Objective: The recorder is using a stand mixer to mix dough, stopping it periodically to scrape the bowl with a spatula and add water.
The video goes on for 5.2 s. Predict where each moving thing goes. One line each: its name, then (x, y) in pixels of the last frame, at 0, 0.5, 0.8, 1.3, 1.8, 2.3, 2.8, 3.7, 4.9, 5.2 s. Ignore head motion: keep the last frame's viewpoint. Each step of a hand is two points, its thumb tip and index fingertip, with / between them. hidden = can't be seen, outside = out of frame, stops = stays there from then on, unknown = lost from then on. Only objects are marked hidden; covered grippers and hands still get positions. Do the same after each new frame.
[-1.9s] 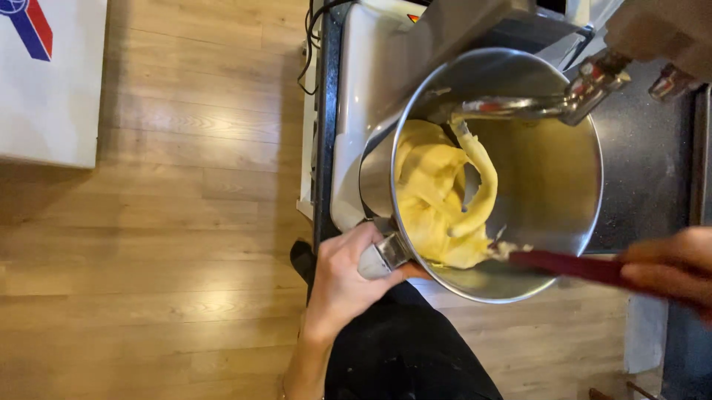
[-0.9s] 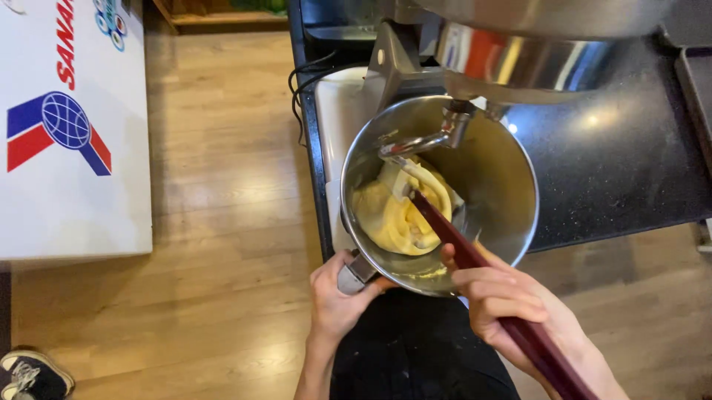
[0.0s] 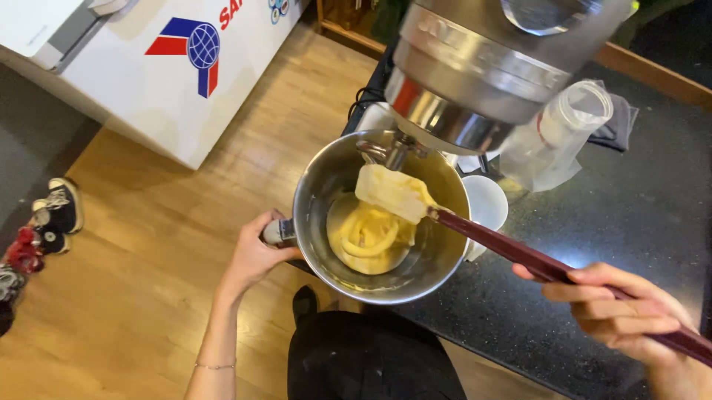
red-handled spatula: (523, 257) (654, 268) (586, 132) (585, 110) (574, 151) stops
silver stand mixer tilt head: (489, 61) (453, 39) (463, 52) (414, 104) (372, 114) (429, 88) (317, 164) stops
chrome mixer locking lever: hidden (483, 150) (483, 150) (483, 150) (476, 126) (475, 102) (475, 102) hidden hidden hidden
left hand: (305, 249)/(293, 229) (457, 31)/outside outside/(518, 40) (353, 308)/(380, 293) (327, 294)/(310, 299) (338, 293)/(361, 278) (336, 285)/(360, 274) (262, 165)/(275, 170) (273, 167)/(283, 183) (274, 166)/(282, 186)
right hand: (581, 270)/(520, 268) (674, 349)/(647, 308) (580, 153)/(589, 148) (559, 128)/(578, 125) (518, 56)/(501, 92) (439, 129)/(437, 121) (437, 104)/(425, 141) (464, 185)/(474, 173) (450, 186)/(508, 185) (453, 189)/(503, 190)

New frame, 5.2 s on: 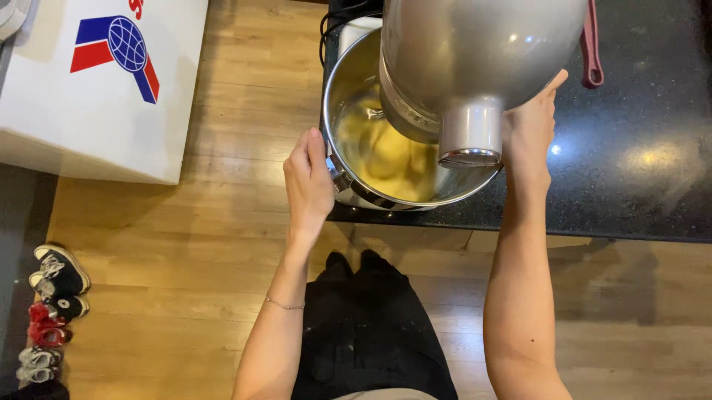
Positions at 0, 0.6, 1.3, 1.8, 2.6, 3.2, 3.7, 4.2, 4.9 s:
left hand: (313, 129)/(323, 153) (316, 131)/(326, 152) (317, 132)/(328, 151) (320, 133)/(331, 152) (320, 140)/(331, 156) (320, 144)/(330, 162) (320, 142)/(331, 159) (320, 145)/(330, 159) (589, 148)/(558, 145)
right hand: (495, 91)/(549, 70) (496, 90)/(527, 55) (507, 83)/(545, 75) (514, 93)/(544, 82) (497, 82)/(484, 84) (481, 65)/(469, 58) (489, 104)/(490, 82) (508, 82)/(497, 76) (417, 46)/(417, 65)

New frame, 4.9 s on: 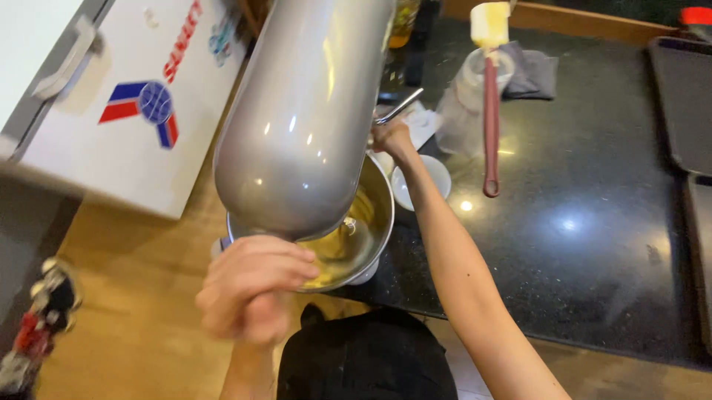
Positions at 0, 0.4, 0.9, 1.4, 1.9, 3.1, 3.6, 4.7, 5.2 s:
white plastic measuring cup: (428, 181) (428, 181) (428, 181) (428, 181) (428, 181) (428, 181) (428, 181) (485, 241) (353, 197)
silver stand mixer tilt head: (308, 111) (308, 111) (308, 111) (308, 111) (308, 111) (315, 118) (318, 75) (356, 80) (356, 80)
left hand: (239, 287)/(261, 272) (261, 269)/(296, 275) (260, 255)/(286, 269) (263, 261)/(280, 273) (258, 261)/(279, 275) (278, 305)/(299, 288) (277, 123)/(276, 149) (128, 159)/(147, 157) (228, 202)/(235, 212)
right hand: (370, 119)/(370, 135) (378, 119)/(380, 122) (371, 131)/(379, 114) (371, 127)/(379, 120) (370, 124)/(380, 117) (442, 81)/(417, 116) (465, 205)/(460, 207) (553, 278)/(538, 297) (444, 220)/(448, 226)

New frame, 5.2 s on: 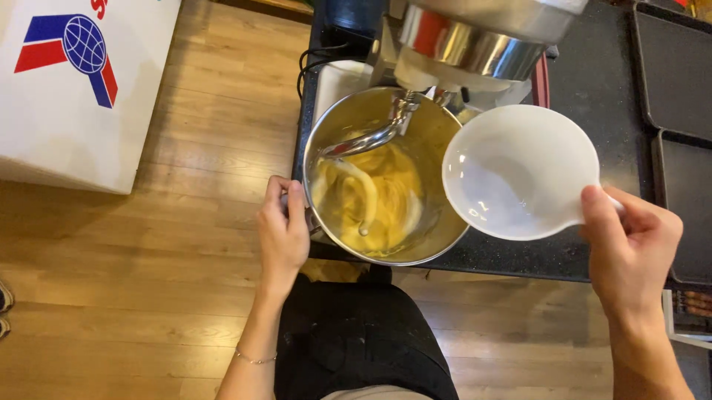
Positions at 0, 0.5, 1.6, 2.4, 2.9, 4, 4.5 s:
white plastic measuring cup: (521, 172) (468, 162) (517, 160) (485, 152) (478, 139) stops
silver stand mixer tilt head: (489, 33) (489, 33) (489, 33) outside (486, 57) (489, 114) (489, 114)
left hand: (296, 183)/(299, 195) (283, 178)/(289, 184) (282, 187)/(290, 195) outside (587, 271)/(546, 261) (511, 301)/(501, 263) (509, 289)/(499, 259)
right hand: (599, 193)/(585, 199) (545, 167)/(551, 191) (584, 167)/(572, 200) (501, 176)/(479, 192) (530, 120)/(535, 102) (424, 94)/(424, 79) (446, 71)/(424, 108)

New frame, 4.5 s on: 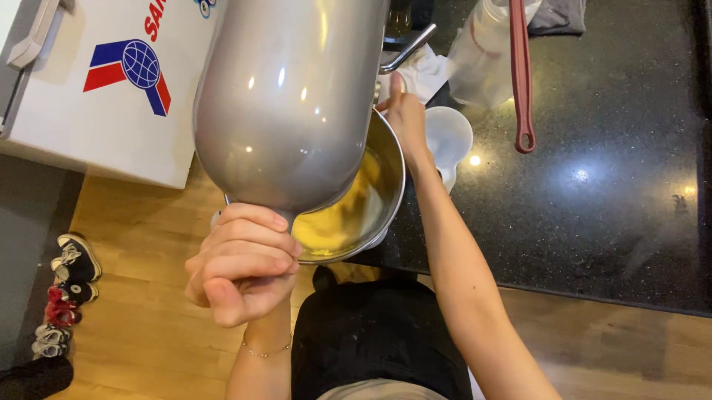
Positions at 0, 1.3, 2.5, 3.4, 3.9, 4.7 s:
left hand: (211, 286)/(275, 263) (231, 183)/(250, 200) (222, 185)/(242, 205) (197, 185)/(227, 199) (181, 193)/(215, 198) (185, 195)/(221, 196)
right hand: (393, 78)/(383, 114) (386, 156)/(394, 137) (419, 146)/(426, 130) (470, 197)/(465, 193) (381, 144)/(394, 118) (388, 145)/(401, 120)

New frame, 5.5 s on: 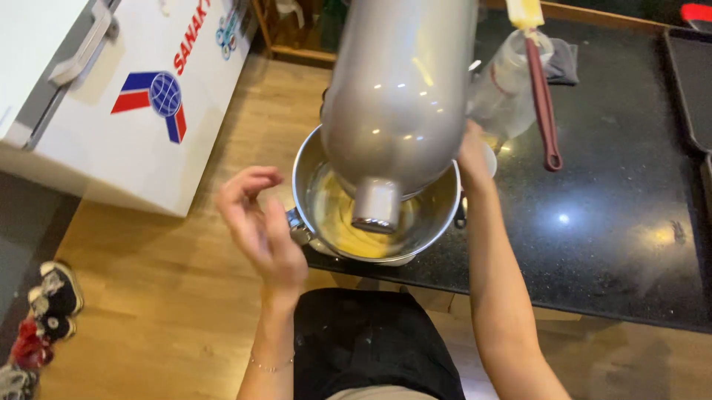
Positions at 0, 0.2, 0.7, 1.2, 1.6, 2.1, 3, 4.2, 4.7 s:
red-handled spatula: (537, 76) (537, 76) (537, 76) (537, 76) (537, 76) (537, 76) (537, 76) (526, 82) (618, 80)
silver stand mixer tilt head: (400, 94) (400, 94) (400, 94) (400, 94) (400, 94) (400, 94) (400, 94) (360, 86) hidden
left hand: (278, 197)/(269, 180) (420, 206)/(421, 209) (403, 200)/(406, 225) (396, 199)/(402, 221) (402, 202)/(405, 223) (406, 207)/(406, 225) (404, 208)/(405, 226) (351, 254)/(351, 262) unknown
right hand: (450, 117)/(437, 118) (425, 111)/(421, 104) (411, 111)/(415, 99) (412, 113)/(416, 99) (414, 106)/(417, 100) (414, 111)/(415, 103) (414, 108)/(412, 113) (532, 101)/(545, 99) (593, 136)/(597, 127)

